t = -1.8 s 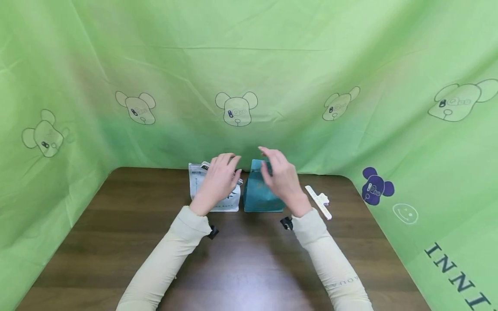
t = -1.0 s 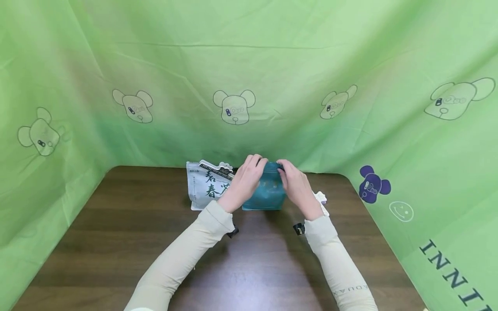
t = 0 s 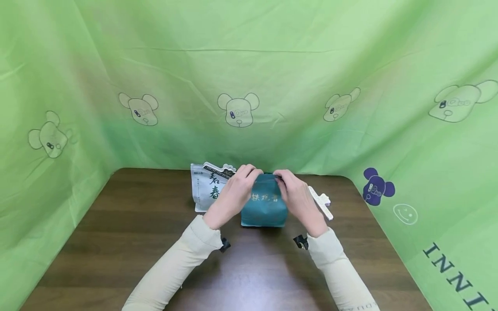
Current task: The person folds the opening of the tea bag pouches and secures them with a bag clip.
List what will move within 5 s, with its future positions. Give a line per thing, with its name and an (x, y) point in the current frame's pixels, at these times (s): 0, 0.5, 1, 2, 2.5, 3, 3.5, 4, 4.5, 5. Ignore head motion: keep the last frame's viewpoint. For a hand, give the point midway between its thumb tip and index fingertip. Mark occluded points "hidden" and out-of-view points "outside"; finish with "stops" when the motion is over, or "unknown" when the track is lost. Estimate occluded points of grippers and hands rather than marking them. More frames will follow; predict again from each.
teal tea pouch: (265, 201) (257, 205) (250, 208) stops
left hand: (268, 178) (261, 181) (261, 183) (273, 187) (273, 189) (273, 187) (273, 186) (272, 185) stops
right hand: (288, 177) (280, 182) (272, 185) (277, 192) stops

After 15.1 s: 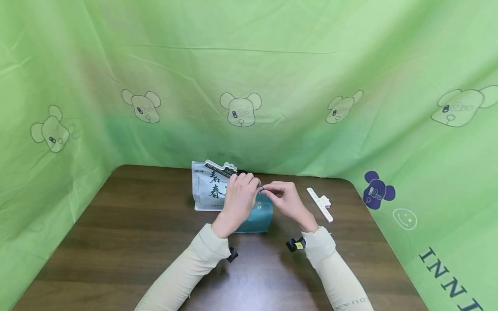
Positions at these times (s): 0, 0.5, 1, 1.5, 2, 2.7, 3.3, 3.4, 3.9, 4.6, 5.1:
white and purple bag clip: (321, 204) (321, 204) (321, 204) (321, 204) (321, 204) (321, 204) (321, 204) (320, 204) (318, 204) (306, 196) (289, 195)
right hand: (274, 191) (277, 194) (279, 195) (281, 196) (281, 196) (327, 189) (336, 201) (336, 201) (333, 197) (319, 191) (303, 192)

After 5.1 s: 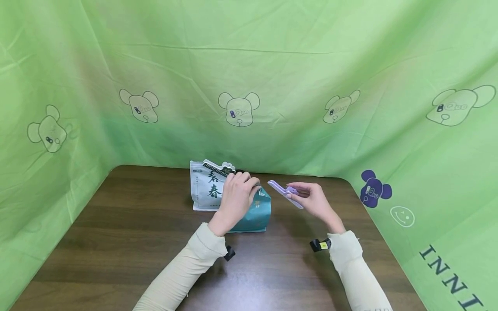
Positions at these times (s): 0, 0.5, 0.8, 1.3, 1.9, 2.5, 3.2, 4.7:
white and purple bag clip: (287, 194) (281, 192) (281, 192) (281, 199) (274, 196) (270, 194) (267, 193) (261, 187)
left hand: (273, 185) (272, 185) (272, 185) (273, 184) (272, 184) (271, 183) (268, 178) (258, 178)
right hand: (301, 191) (298, 191) (300, 191) (300, 196) (293, 194) (287, 190) (285, 189) (280, 183)

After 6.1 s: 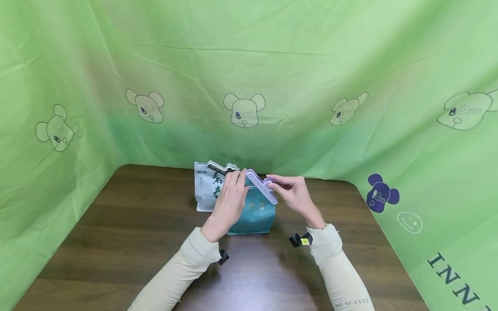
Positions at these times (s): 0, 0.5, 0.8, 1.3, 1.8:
teal tea pouch: (254, 208) (254, 208) (254, 210) (264, 211) (272, 195)
white and purple bag clip: (263, 187) (263, 187) (263, 186) (269, 182) (278, 170)
left hand: (261, 178) (263, 178) (270, 182) (280, 181) (288, 166)
right hand: (281, 182) (279, 182) (271, 188) (282, 186) (290, 173)

